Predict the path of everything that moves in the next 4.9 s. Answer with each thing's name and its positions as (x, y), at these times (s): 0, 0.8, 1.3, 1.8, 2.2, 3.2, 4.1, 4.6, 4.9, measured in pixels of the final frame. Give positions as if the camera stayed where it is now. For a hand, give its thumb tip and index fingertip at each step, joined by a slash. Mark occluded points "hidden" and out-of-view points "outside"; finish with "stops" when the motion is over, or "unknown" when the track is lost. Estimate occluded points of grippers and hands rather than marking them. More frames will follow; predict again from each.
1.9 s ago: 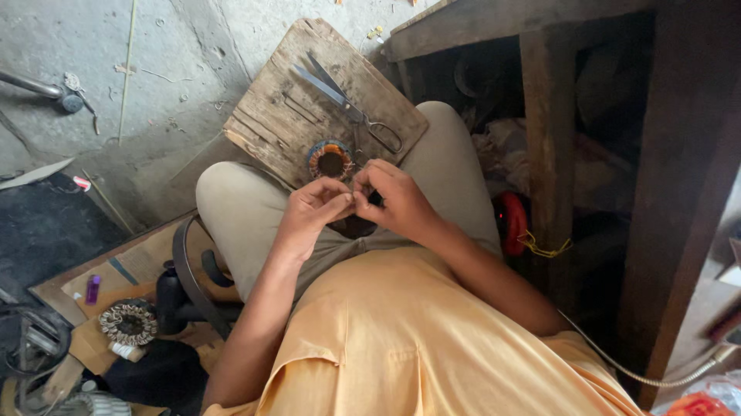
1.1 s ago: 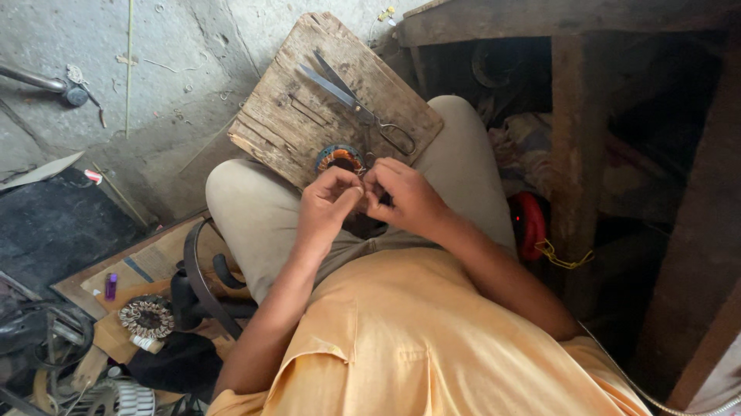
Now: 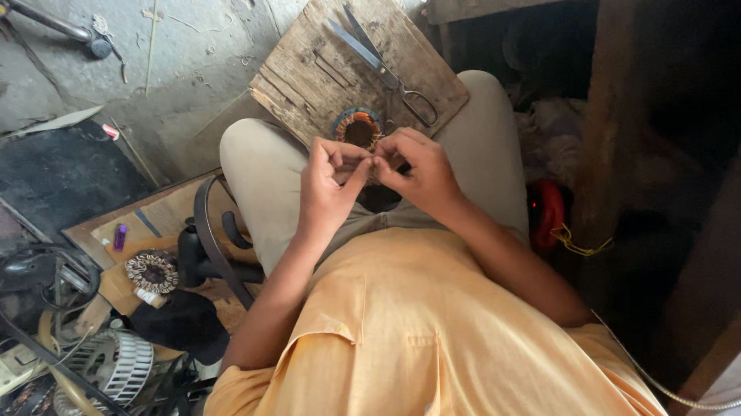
left hand: (368, 161)/(344, 158) (373, 211)/(342, 206) (377, 232)/(347, 230) (365, 230)/(349, 222) (346, 219)/(330, 207) (313, 168)/(294, 163) (299, 129)/(281, 126) (303, 128)/(286, 127) (303, 133)/(284, 132)
right hand: (377, 163)/(383, 154) (379, 206)/(383, 199) (380, 228)/(381, 218) (381, 220)/(383, 213) (378, 212)/(375, 197) outside/(537, 21) (561, 17)/(558, 32) (561, 7)/(556, 21) (553, 23)/(557, 32)

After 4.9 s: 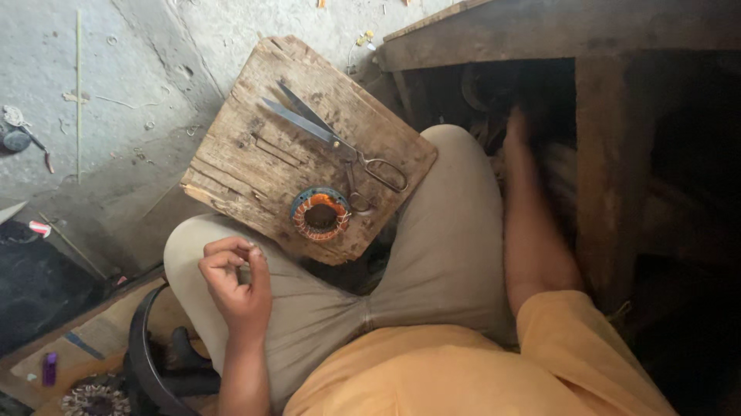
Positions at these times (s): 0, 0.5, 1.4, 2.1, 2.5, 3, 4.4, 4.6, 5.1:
white string: hidden hidden (399, 197) (379, 301) (378, 248) (332, 245) (347, 212) (352, 205) (395, 205)
left hand: (259, 251)/(237, 258) (263, 255)/(243, 262) (291, 276)/(296, 256) (356, 302)/(361, 299) (347, 274)/(352, 270) (253, 284)/(252, 279) (313, 235)/(316, 231) (314, 234)/(316, 230) (301, 214)/(297, 206)
right hand: (501, 85)/(505, 91) (505, 83)/(522, 86) (354, 244)/(355, 242) (410, 290)/(405, 270) (417, 216)/(420, 205) (428, 189)/(424, 177) (375, 202)/(369, 193) (378, 191)/(378, 178) (321, 254)/(314, 248)

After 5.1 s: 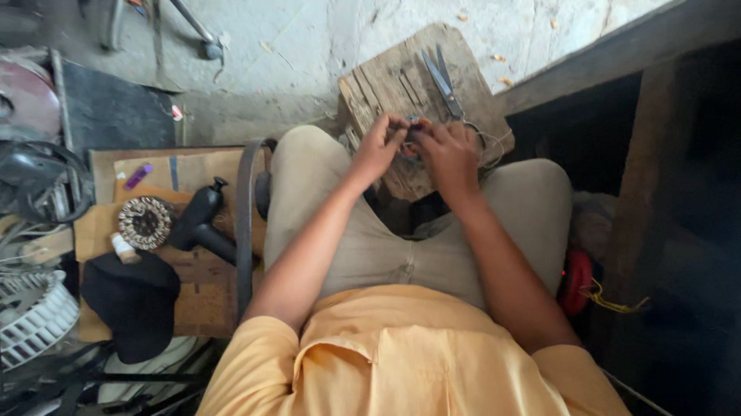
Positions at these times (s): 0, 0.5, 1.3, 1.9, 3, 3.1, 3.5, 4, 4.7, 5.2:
left hand: (406, 130)/(406, 124) (411, 133)/(412, 127) (412, 130)/(412, 124) (414, 135)/(415, 128) (415, 139)/(417, 129) (415, 138)/(417, 129) (414, 139)/(415, 130) (419, 140)/(413, 126) (411, 141)/(417, 135) (409, 139)/(413, 133)
right hand: (416, 149)/(417, 138) (429, 133)/(425, 123) (433, 134)/(431, 118) (423, 137)/(426, 135) (427, 143)/(430, 131) (429, 144)/(429, 132) (429, 143)/(426, 131) (424, 145)/(422, 139) (436, 133)/(438, 132) (436, 134)/(436, 133)

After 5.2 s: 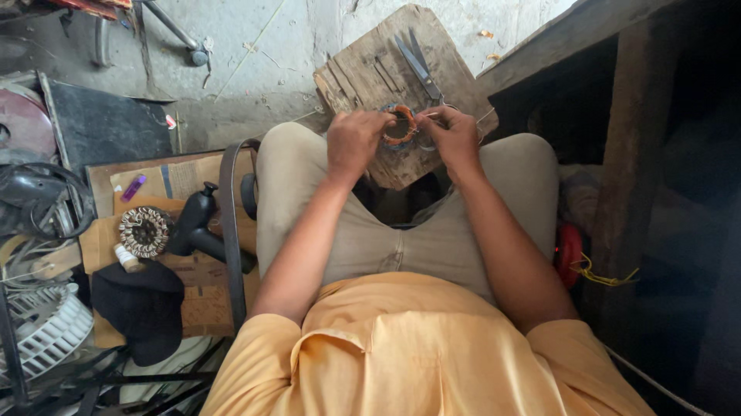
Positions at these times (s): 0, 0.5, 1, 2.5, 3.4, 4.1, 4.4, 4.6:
white string: (482, 118) (480, 120) (478, 122) (453, 127) (445, 129) (469, 126) stops
left hand: (389, 125)/(392, 119) (405, 140)/(406, 109) (402, 130)/(401, 116) (403, 137)/(398, 130) (399, 132)/(396, 127) (393, 126)/(393, 125) stops
right hand: (418, 117)/(418, 116) (409, 130)/(417, 124) (413, 124)/(412, 123) unknown

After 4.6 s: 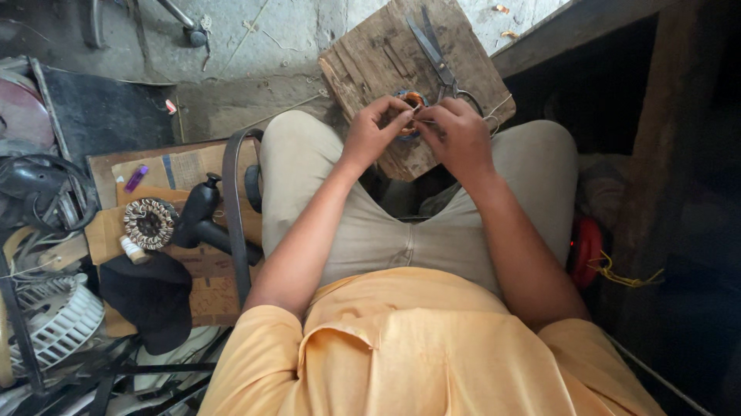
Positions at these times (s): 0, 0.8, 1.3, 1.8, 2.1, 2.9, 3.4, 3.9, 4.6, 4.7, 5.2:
left hand: (409, 115)/(409, 113) (410, 129)/(409, 123) (410, 131)/(410, 125) (409, 130)/(410, 126) (409, 128)/(409, 126) (411, 126)/(408, 118) stops

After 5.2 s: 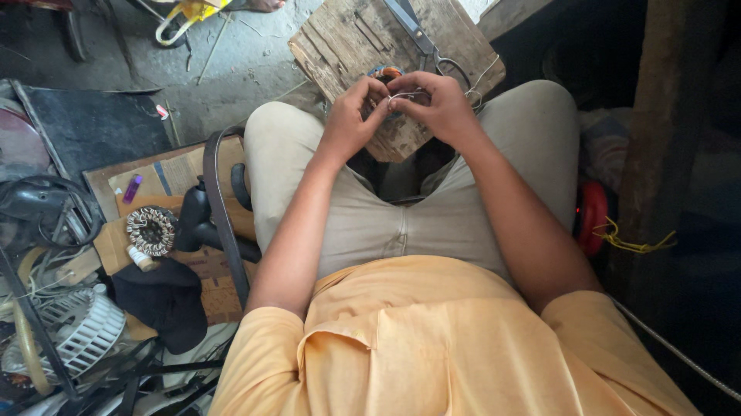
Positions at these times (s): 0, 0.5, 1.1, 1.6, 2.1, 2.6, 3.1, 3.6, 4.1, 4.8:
right hand: (392, 103)/(391, 88) (397, 97)/(400, 90) (396, 99)/(407, 91) (396, 97)/(405, 91) (398, 96)/(403, 90) (397, 97)/(400, 94) (396, 98)/(396, 91) (394, 96)/(395, 89) stops

